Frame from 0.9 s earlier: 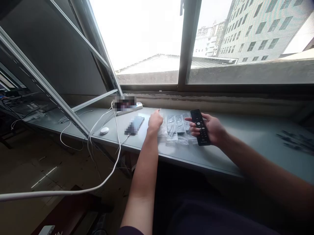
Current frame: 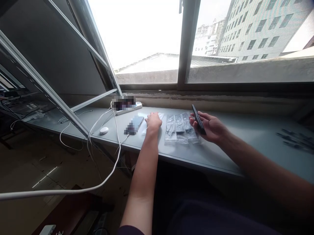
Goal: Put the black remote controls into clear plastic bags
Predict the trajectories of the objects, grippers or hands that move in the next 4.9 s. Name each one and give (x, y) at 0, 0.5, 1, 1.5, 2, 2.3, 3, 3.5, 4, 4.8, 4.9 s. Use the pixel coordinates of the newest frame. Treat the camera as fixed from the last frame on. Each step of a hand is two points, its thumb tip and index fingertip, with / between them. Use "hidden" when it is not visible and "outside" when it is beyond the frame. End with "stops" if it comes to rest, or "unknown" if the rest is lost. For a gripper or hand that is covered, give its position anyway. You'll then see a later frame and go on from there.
black remote control: (198, 119) (201, 117) (197, 115) (196, 116) (194, 113) (193, 116) (197, 118) (200, 118) (192, 115) (188, 116) (189, 111)
left hand: (159, 121)/(160, 115) (158, 117)/(158, 115) (167, 114)/(170, 113) (169, 113)/(172, 112) (169, 113)/(172, 113) (169, 113)/(172, 113) (170, 113)/(172, 112) (172, 112)/(174, 110) stops
right hand: (197, 114)/(193, 112) (199, 113)/(191, 111) (201, 111)/(193, 111) (198, 112)/(191, 113) (198, 113)/(191, 112) (194, 115)/(191, 113) (196, 113)/(193, 112) (194, 120)/(195, 114) (194, 121)/(190, 115) (191, 123)/(194, 105) (194, 119)/(191, 110)

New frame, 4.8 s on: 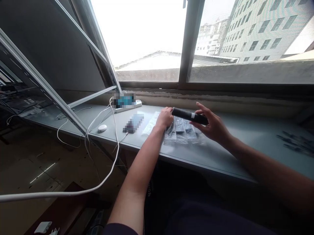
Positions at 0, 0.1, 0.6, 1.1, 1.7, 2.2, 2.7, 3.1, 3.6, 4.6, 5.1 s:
black remote control: (189, 116) (190, 111) (199, 109) (199, 113) (204, 125) (206, 126) (206, 123) stops
black remote control: (189, 128) (189, 128) (189, 128) (189, 128) (189, 128) (189, 128) (189, 128) (189, 128) (192, 127) (200, 116) (202, 106)
clear plastic bag: (190, 130) (190, 130) (190, 130) (190, 130) (190, 130) (190, 130) (190, 130) (190, 130) (192, 130) (199, 116) (200, 106)
left hand: (172, 112)/(175, 112) (173, 111)/(175, 111) (173, 111)/(175, 112) (173, 111)/(175, 112) (174, 113)/(175, 112) (174, 113)/(174, 112) (174, 113)/(175, 112) (174, 113)/(175, 113) (175, 114)/(177, 116) (177, 114)/(178, 115) (180, 109)/(180, 106)
right hand: (191, 123)/(195, 105) (194, 119)/(192, 110) (193, 118)/(194, 114) (193, 119)/(196, 109) (199, 120)/(202, 117) (198, 119)/(200, 117) (190, 127)/(190, 120) (188, 131)/(188, 124) (195, 141)/(188, 124) (201, 113)/(200, 115) (207, 109)/(205, 111)

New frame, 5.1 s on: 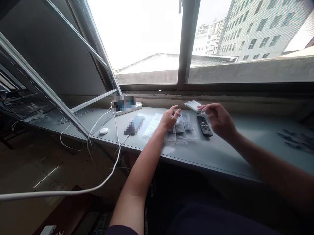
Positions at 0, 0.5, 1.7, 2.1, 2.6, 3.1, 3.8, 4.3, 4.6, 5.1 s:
black remote control: (198, 108) (188, 117) (194, 125) (194, 127) (195, 129) (194, 127) stops
clear plastic bag: (197, 108) (188, 117) (196, 128) (196, 130) (197, 131) (196, 128) (193, 126) (193, 126) (192, 125) (186, 118)
left hand: (179, 110)/(180, 107) (174, 104)/(171, 102) (183, 106)/(179, 119) (185, 108)/(181, 119) (185, 109)/(181, 120) (183, 106)/(182, 120) (183, 108)/(180, 121) (185, 110)/(181, 121) (186, 111)/(181, 122) (183, 109)/(178, 121)
right hand: (206, 110)/(204, 111) (194, 126)/(193, 126) (189, 124)/(191, 131) (188, 126)/(189, 131) (187, 127)/(188, 128) (187, 125)/(189, 130) stops

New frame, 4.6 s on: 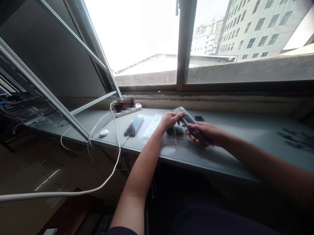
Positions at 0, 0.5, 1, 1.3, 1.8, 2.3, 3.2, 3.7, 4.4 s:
black remote control: (193, 128) (193, 127) (191, 125) (192, 127) (193, 128) (197, 130) (200, 132) (203, 121) (200, 124)
clear plastic bag: (192, 125) (185, 118) (182, 116) (184, 117) (181, 115) (182, 115) (175, 112) (170, 107) (175, 108)
left hand: (185, 112)/(180, 123) (182, 109)/(178, 121) (180, 106)/(177, 120) (184, 109)/(177, 122) (180, 107)/(178, 118) (184, 111)/(178, 121) (181, 109)/(178, 118) (169, 104)/(175, 104) (176, 104)/(185, 101)
right hand: (186, 125)/(187, 130) (187, 125)/(189, 129) (186, 126)/(188, 129) (186, 126)/(188, 131) (185, 126)/(189, 130) (186, 125)/(188, 129) (186, 125)/(189, 129) (194, 116)/(192, 111) (191, 119)/(190, 114)

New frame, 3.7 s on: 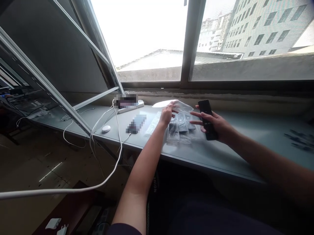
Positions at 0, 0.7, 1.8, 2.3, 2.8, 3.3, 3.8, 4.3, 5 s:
black remote control: (208, 120) (205, 122) (205, 123) (206, 122) (210, 122) (207, 128) (207, 125) (209, 124) (206, 130)
clear plastic bag: (173, 105) (179, 106) (175, 103) (177, 104) (171, 108) (173, 113) (177, 107) (175, 110) (176, 117)
left hand: (173, 101)/(179, 102) (180, 101)/(190, 99) (160, 100)/(163, 97) (168, 102)/(169, 99) (166, 105)/(163, 97) (171, 102)/(170, 94) (165, 99)/(173, 98) (168, 108)/(164, 101) (177, 105)/(175, 95)
right hand: (199, 114)/(196, 110) (195, 118)/(194, 112) (196, 118)/(192, 114) (197, 117)/(193, 113) (200, 115)/(199, 117) (198, 116)/(189, 118) (199, 114)/(190, 118) (200, 113)/(196, 120) (196, 120)/(186, 124)

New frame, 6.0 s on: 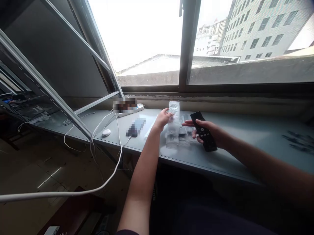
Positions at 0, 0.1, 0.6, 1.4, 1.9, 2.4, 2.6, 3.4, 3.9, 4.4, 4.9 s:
black remote control: (203, 131) (203, 131) (203, 131) (203, 120) (202, 120) (205, 120) (198, 121) (201, 119) (202, 120) (201, 120) (208, 110)
clear plastic bag: (173, 118) (170, 118) (161, 126) (153, 127) stops
left hand: (174, 113)/(173, 109) (169, 113)/(166, 107) (167, 110)/(162, 109) (174, 103)/(177, 108) (176, 108)/(177, 115) (181, 112)/(182, 118) stops
right hand: (194, 120)/(184, 123) (193, 120)/(184, 123) (195, 118)/(188, 123) (202, 114)/(194, 116) (201, 116)/(193, 115) (203, 115)/(195, 114) (201, 115)/(194, 117) (200, 117)/(194, 115) (201, 115)/(196, 115) (199, 117)/(197, 114) (201, 114)/(205, 109)

